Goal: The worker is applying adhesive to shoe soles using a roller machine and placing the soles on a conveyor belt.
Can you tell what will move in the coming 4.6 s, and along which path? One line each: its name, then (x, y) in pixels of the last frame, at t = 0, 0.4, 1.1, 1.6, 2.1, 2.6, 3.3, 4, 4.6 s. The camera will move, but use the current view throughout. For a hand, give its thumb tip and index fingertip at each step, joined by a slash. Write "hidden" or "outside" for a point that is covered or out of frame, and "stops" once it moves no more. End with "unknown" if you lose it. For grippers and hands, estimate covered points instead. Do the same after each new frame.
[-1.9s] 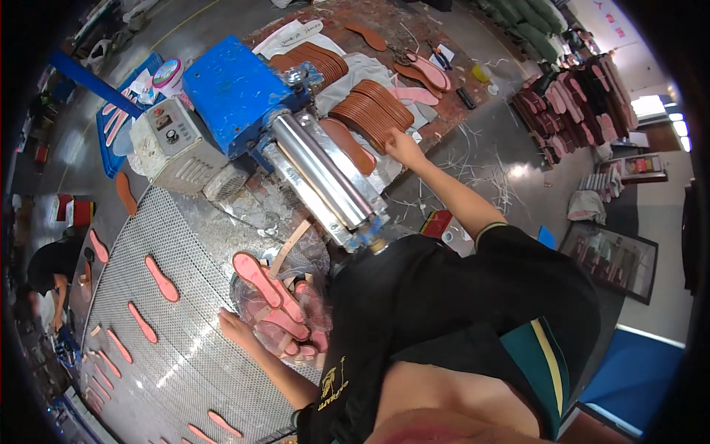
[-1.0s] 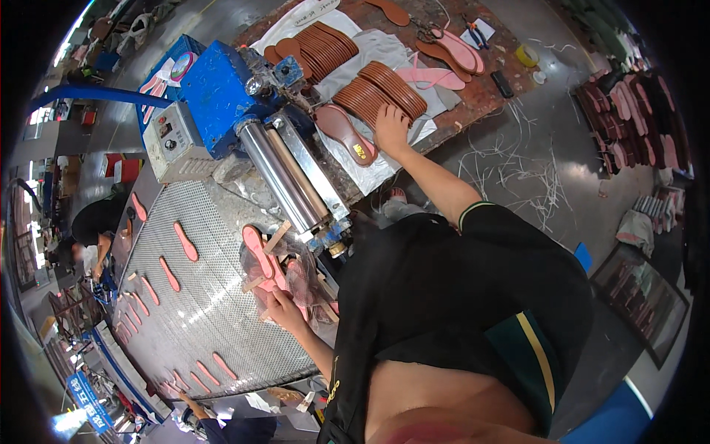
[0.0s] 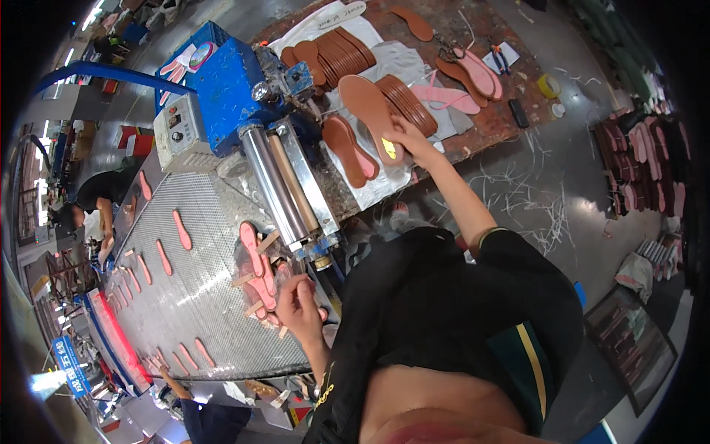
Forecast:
stack of brown soles: (371, 117) (389, 240) (387, 285) (406, 271) (391, 276) (400, 242) (320, 243) (195, 95) (205, 90)
left hand: (302, 282)/(301, 276) (368, 235)/(364, 196) (332, 298)/(351, 221) (381, 297)/(380, 250) (343, 291)/(369, 249) (336, 288)/(360, 249) (255, 286)/(263, 244) (262, 296)/(258, 288) (257, 253)/(254, 242)
right hand: (386, 135)/(385, 119) (420, 256)/(384, 214) (444, 291)/(399, 237) (426, 256)/(397, 225) (477, 251)/(437, 216) (449, 218)/(440, 198) (382, 232)/(335, 185) (193, 92)/(208, 66) (366, 107)/(344, 81)

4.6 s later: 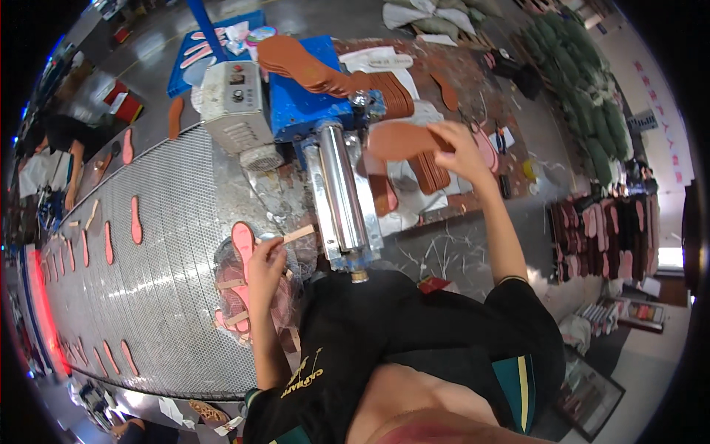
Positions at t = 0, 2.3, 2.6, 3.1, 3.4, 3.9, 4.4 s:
stack of brown soles: (305, 68) (298, 67) (298, 75) (374, 58) (417, 164) (409, 170) (409, 170)
brown sole with pink underside: (408, 141) (142, 343) stops
brown sole with pink underside: hidden hidden hidden hidden hidden (402, 163) (352, 185)
left hand: (283, 253)/(281, 241) (219, 277)/(220, 270) (240, 257)/(239, 252) (265, 263)/(264, 258) (275, 267)/(275, 264) (290, 258)/(288, 253) (325, 216)/(314, 178)
right hand: (441, 152)/(434, 127) (344, 67)/(360, 52) (295, 89)/(325, 84) (389, 92)/(379, 76) (422, 173)/(414, 174) (411, 186)/(425, 172) (401, 179)/(395, 154)

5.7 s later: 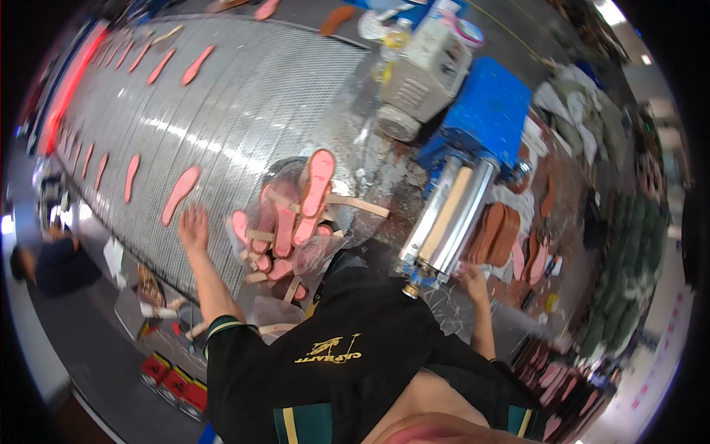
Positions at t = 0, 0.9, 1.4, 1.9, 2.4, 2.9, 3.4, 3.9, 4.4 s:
stack of brown soles: hidden (520, 162) (548, 189) (509, 312) (447, 344) (436, 342) (532, 139) (507, 104) (510, 113)
left hand: (191, 211)/(196, 202) (256, 322)/(256, 326) (252, 269)/(256, 281) (530, 321)/(536, 267) (426, 345)/(452, 307) (418, 355)/(432, 323) (513, 123)/(508, 125) (510, 85)/(489, 69) (415, 181)/(413, 192)
right hand: (468, 274)/(466, 269) (507, 173)/(529, 172) (548, 206)/(553, 199) (490, 358)/(501, 289) (475, 367)/(469, 322) (468, 362)/(474, 323) (458, 319)/(461, 307) (468, 316)/(469, 308) (520, 141)/(544, 135)

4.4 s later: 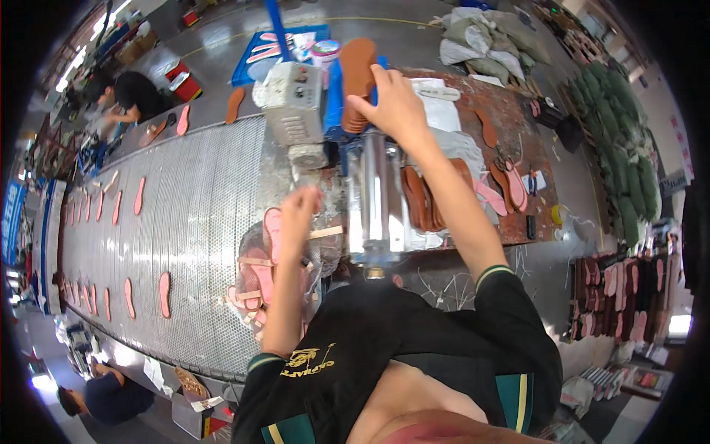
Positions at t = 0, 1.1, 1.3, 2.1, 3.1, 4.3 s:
brown sole with pink underside: (357, 71) (432, 124) (428, 196) (330, 202) (202, 293) (158, 201)
left hand: (314, 187)/(321, 198) (311, 233)/(313, 229) (329, 224)/(326, 206) (303, 220)/(312, 190) (195, 318)/(200, 302) (238, 244)/(244, 252)
right hand: (362, 100)/(382, 79) (477, 142)/(473, 136) (467, 193)/(462, 190) (419, 282)/(419, 283) (420, 274)/(419, 277) (378, 89)/(395, 74)

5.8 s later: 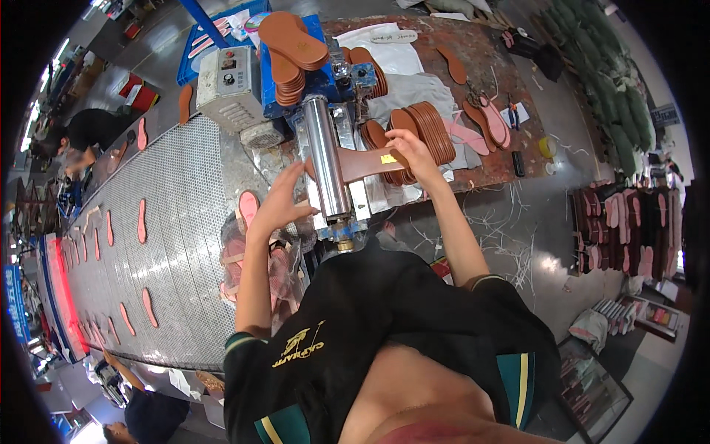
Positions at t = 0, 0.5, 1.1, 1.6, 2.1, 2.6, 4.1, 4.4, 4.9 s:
brown sole with pink underside: (357, 164) (290, 181) (232, 277) (200, 281) (164, 193) stops
brown sole with pink underside: hidden hidden hidden hidden hidden (427, 129) (319, 165) (269, 190) (201, 279)
left hand: (309, 204)/(299, 166) (268, 199)/(276, 163) (222, 300)/(230, 281) (199, 296)/(201, 286) (158, 254)/(171, 245) (224, 242)/(222, 240) (294, 191)/(291, 152) (264, 217)/(255, 190) (201, 286)/(204, 274)
right hand: (399, 141)/(392, 137) (405, 231)/(404, 234) (415, 237)/(415, 238) (408, 230)/(407, 232) (415, 250)/(414, 254) (439, 161)/(450, 156) (406, 164)/(424, 160) (415, 153)/(426, 138) (428, 165)/(433, 153)

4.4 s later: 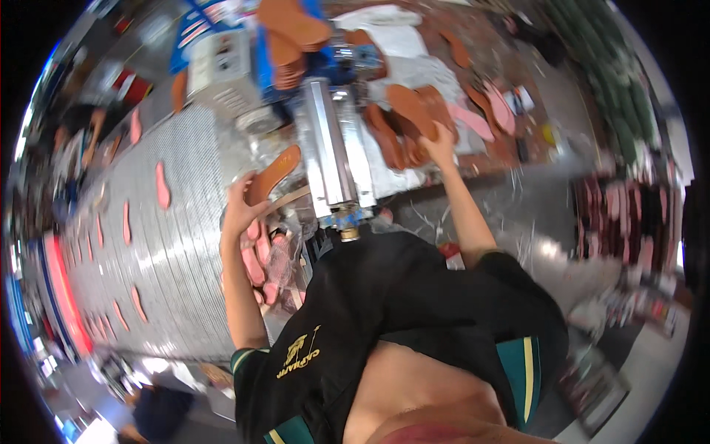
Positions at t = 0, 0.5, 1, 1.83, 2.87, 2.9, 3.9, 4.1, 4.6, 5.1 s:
brown sole with pink underside: (273, 174) (196, 270) (150, 309) stops
brown sole with pink underside: (413, 111) (426, 124) (432, 131) (332, 153) (183, 296) stops
small stack of brown soles: (294, 22) (294, 22) (294, 22) (294, 22) (294, 22) (294, 22) (318, 10) (310, 68) (299, 174) (295, 183)
left hand: (268, 201)/(258, 174) (202, 273)/(204, 260) (194, 264)/(195, 258) (311, 176)/(305, 134) (200, 305)/(199, 296) (208, 309)/(209, 302) (265, 198)/(267, 192) (228, 162)/(234, 150) (201, 144)/(243, 147) (211, 149)/(238, 154)
right hand: (423, 139)/(434, 124) (436, 151)/(441, 139) (447, 166)/(449, 145) (414, 172)/(410, 168) (412, 203)/(411, 206) (416, 197)/(414, 199) (343, 20)/(350, 12) (376, 62)/(363, 41) (375, 128)/(350, 134) (346, 180)/(313, 149)

